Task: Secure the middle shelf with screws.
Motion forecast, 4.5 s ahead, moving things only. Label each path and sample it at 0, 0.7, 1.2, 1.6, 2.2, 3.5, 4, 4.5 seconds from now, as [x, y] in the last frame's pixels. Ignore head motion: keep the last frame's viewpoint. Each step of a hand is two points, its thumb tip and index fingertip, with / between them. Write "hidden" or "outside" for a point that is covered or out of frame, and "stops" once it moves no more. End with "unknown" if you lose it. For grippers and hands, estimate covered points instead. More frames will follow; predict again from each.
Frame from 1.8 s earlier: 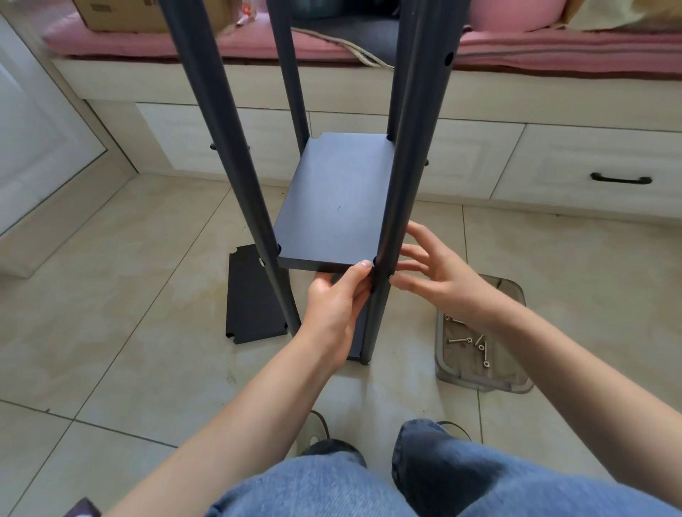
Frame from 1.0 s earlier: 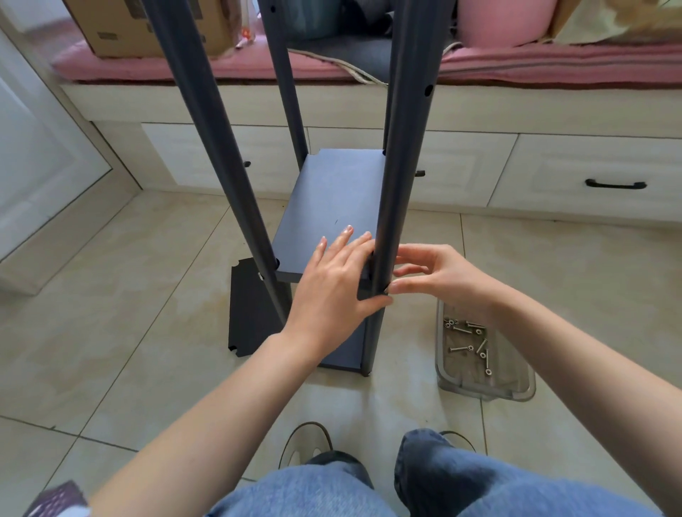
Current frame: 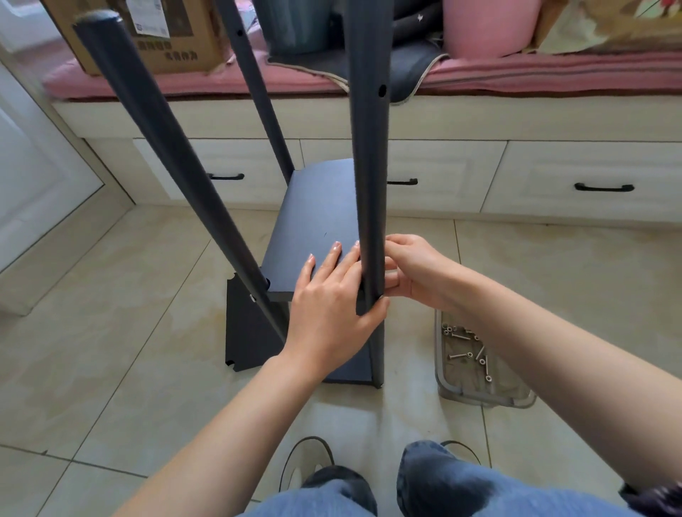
dark metal shelf rack: [317, 231] [303, 228] [311, 230] [320, 229] [322, 229] [207, 279] [187, 316] [184, 334]
small silver nut: hidden hidden hidden hidden hidden [319, 313] [293, 333] [270, 357]
left hand: [385, 292]/[373, 246] [356, 282]/[344, 257] [357, 281]/[346, 247] [364, 283]/[352, 246] [363, 283]/[348, 245] [232, 336]/[217, 298] [199, 383]/[189, 350] [193, 404]/[183, 374]
right hand: [366, 240]/[359, 252] [444, 292]/[436, 296] [474, 344]/[467, 343] [473, 353]/[470, 353] [447, 354]/[444, 353] [320, 312]/[321, 306] [290, 336]/[292, 329] [270, 358]/[268, 357]

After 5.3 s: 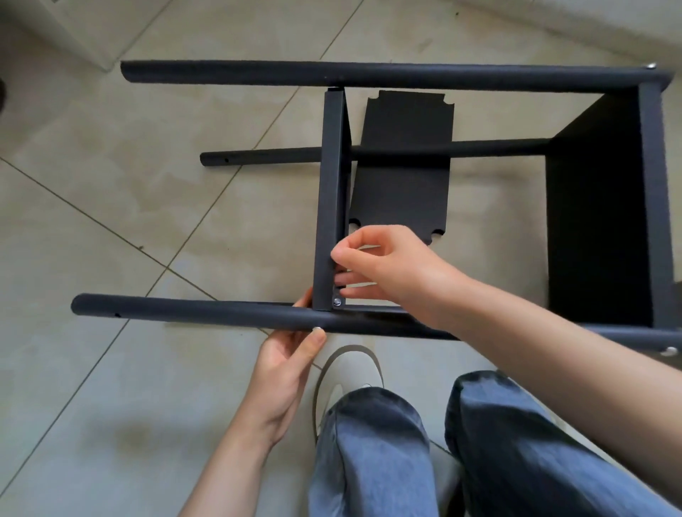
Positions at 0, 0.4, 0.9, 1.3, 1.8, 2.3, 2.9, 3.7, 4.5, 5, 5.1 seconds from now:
small silver nut: [334, 255] [334, 259] [343, 287] [337, 296] [338, 300] [338, 301] hidden hidden hidden hidden hidden
left hand: [326, 330]/[320, 293] [333, 326]/[325, 297] [329, 330]/[324, 297] [336, 329]/[324, 297] [326, 331]/[320, 297] [338, 329]/[324, 297] [333, 328]/[322, 296] [334, 325]/[324, 297] [327, 328]/[320, 299] [326, 334]/[242, 313] [326, 332]/[255, 279]
right hand: [332, 250]/[332, 258] [333, 258]/[334, 264] [348, 289]/[342, 290] [329, 299]/[332, 297] [328, 295]/[331, 302] [330, 298]/[335, 306] [321, 297]/[329, 308] [330, 299]/[334, 307] [319, 300]/[334, 310] stops

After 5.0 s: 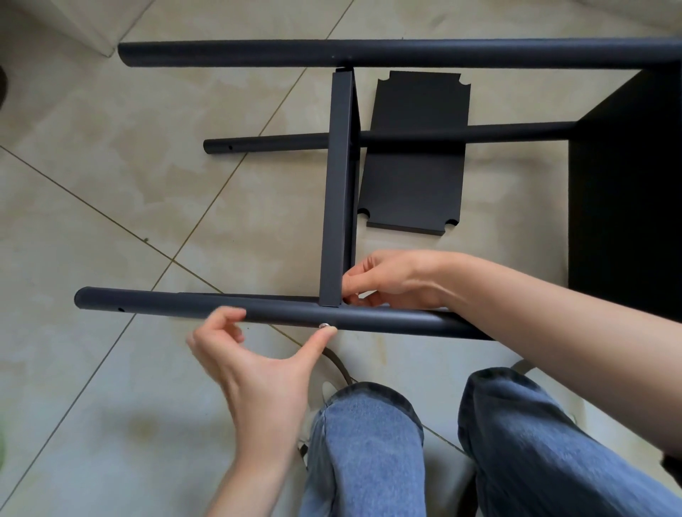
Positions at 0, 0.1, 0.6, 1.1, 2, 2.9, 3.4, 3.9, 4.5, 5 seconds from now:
left hand: [333, 333]/[246, 311] [333, 330]/[259, 275] [333, 333]/[353, 265] [323, 335]/[344, 278] [325, 334]/[358, 253] [326, 338]/[353, 253] stops

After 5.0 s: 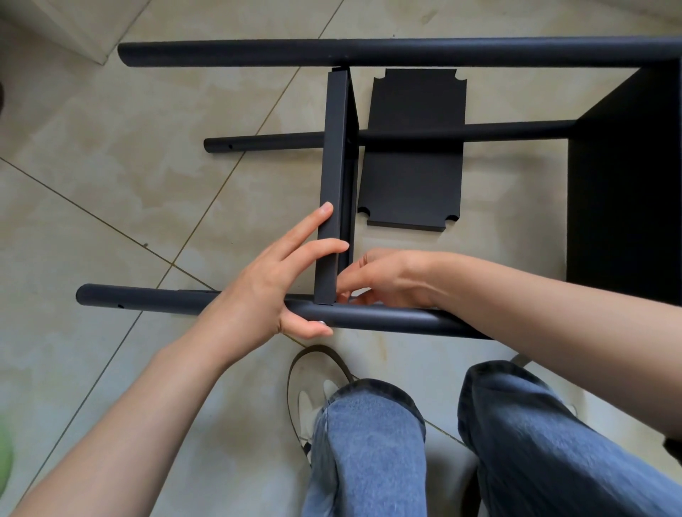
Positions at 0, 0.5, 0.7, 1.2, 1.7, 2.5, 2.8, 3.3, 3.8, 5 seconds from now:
dark metal shelf rack: [337, 187] [335, 187] [337, 187] [336, 184] [335, 187] [336, 190] [332, 176] outside outside hidden
left hand: [323, 335]/[348, 251] [323, 335]/[347, 250] [323, 335]/[347, 251] [326, 325]/[349, 241] [334, 323]/[312, 242] [333, 316]/[310, 303] [323, 317]/[301, 301] [248, 279]/[211, 212] [359, 137]/[363, 11] outside
right hand: [331, 294]/[337, 303] [334, 296]/[333, 303] [334, 297]/[338, 304] [333, 287]/[344, 301] [359, 246]/[360, 256] [380, 71]/[375, 49] [405, 26]/[396, 11] outside unknown

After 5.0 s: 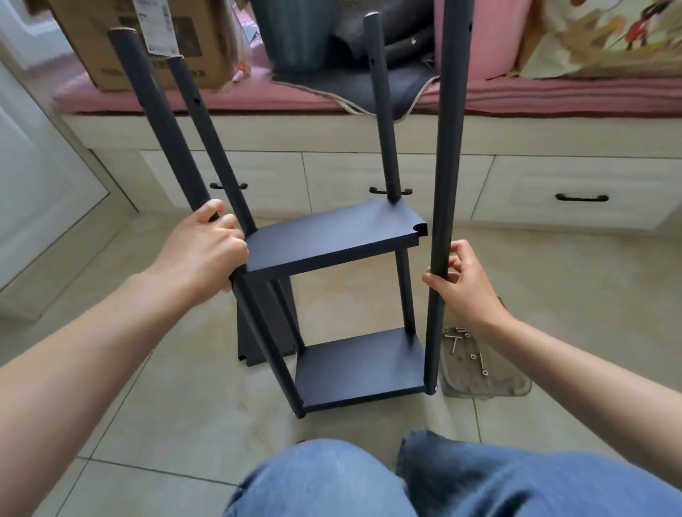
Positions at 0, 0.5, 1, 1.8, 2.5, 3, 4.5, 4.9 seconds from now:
dark metal shelf rack: [332, 237] [364, 246] [371, 261] [369, 279] [365, 280] [356, 275] [365, 269] [362, 266]
left hand: [226, 279]/[230, 266] [252, 266]/[261, 271] [265, 290]/[285, 259] [413, 313]/[434, 272] [421, 328]/[440, 283] [405, 327]/[427, 282] [438, 314]/[420, 285] [437, 309]/[420, 283]
right hand: [423, 272]/[434, 256] [448, 303]/[462, 290] [446, 332]/[461, 307] [482, 288]/[490, 252] [482, 273]/[486, 250] [447, 274]/[459, 251] [446, 359]/[452, 363] [449, 364]/[448, 363]

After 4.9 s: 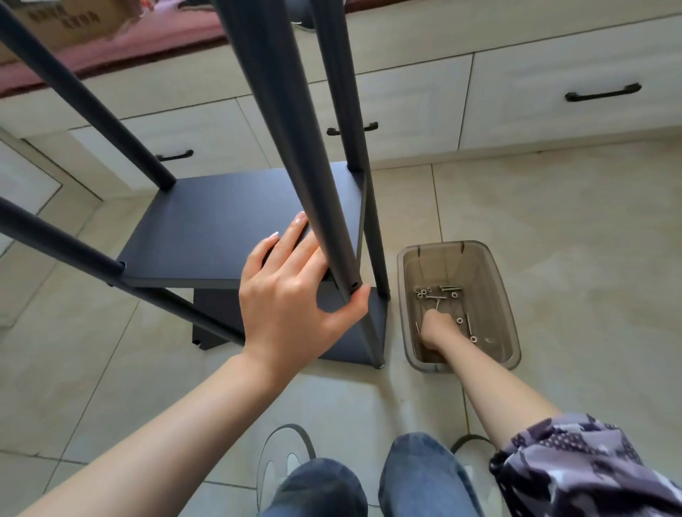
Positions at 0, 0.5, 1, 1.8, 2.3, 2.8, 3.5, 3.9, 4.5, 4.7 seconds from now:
dark metal shelf rack: [245, 227] [235, 231] [223, 233] [195, 245] [226, 235] [231, 235] [230, 234] [227, 235] [232, 234] [227, 236]
silver screw: [417, 332] [414, 340] [295, 381] [255, 378] [254, 376] [254, 371] [218, 363] [228, 352] [243, 355] [243, 353]
left hand: [357, 273]/[335, 239] [359, 278]/[338, 236] [359, 289]/[334, 228] [267, 288]/[287, 330] [313, 272]/[324, 268] [317, 269]/[341, 266] [314, 270]/[344, 267] [313, 270]/[347, 267] [316, 270]/[344, 267] [318, 272]/[343, 270]
right hand: [430, 329]/[432, 326] [416, 341]/[423, 351] [380, 318]/[387, 319] [378, 314]/[386, 326] [376, 314]/[386, 327] [372, 308]/[383, 319] [344, 300]/[357, 294] [344, 294]/[361, 295] [361, 297]/[362, 298] [361, 295]/[362, 296]

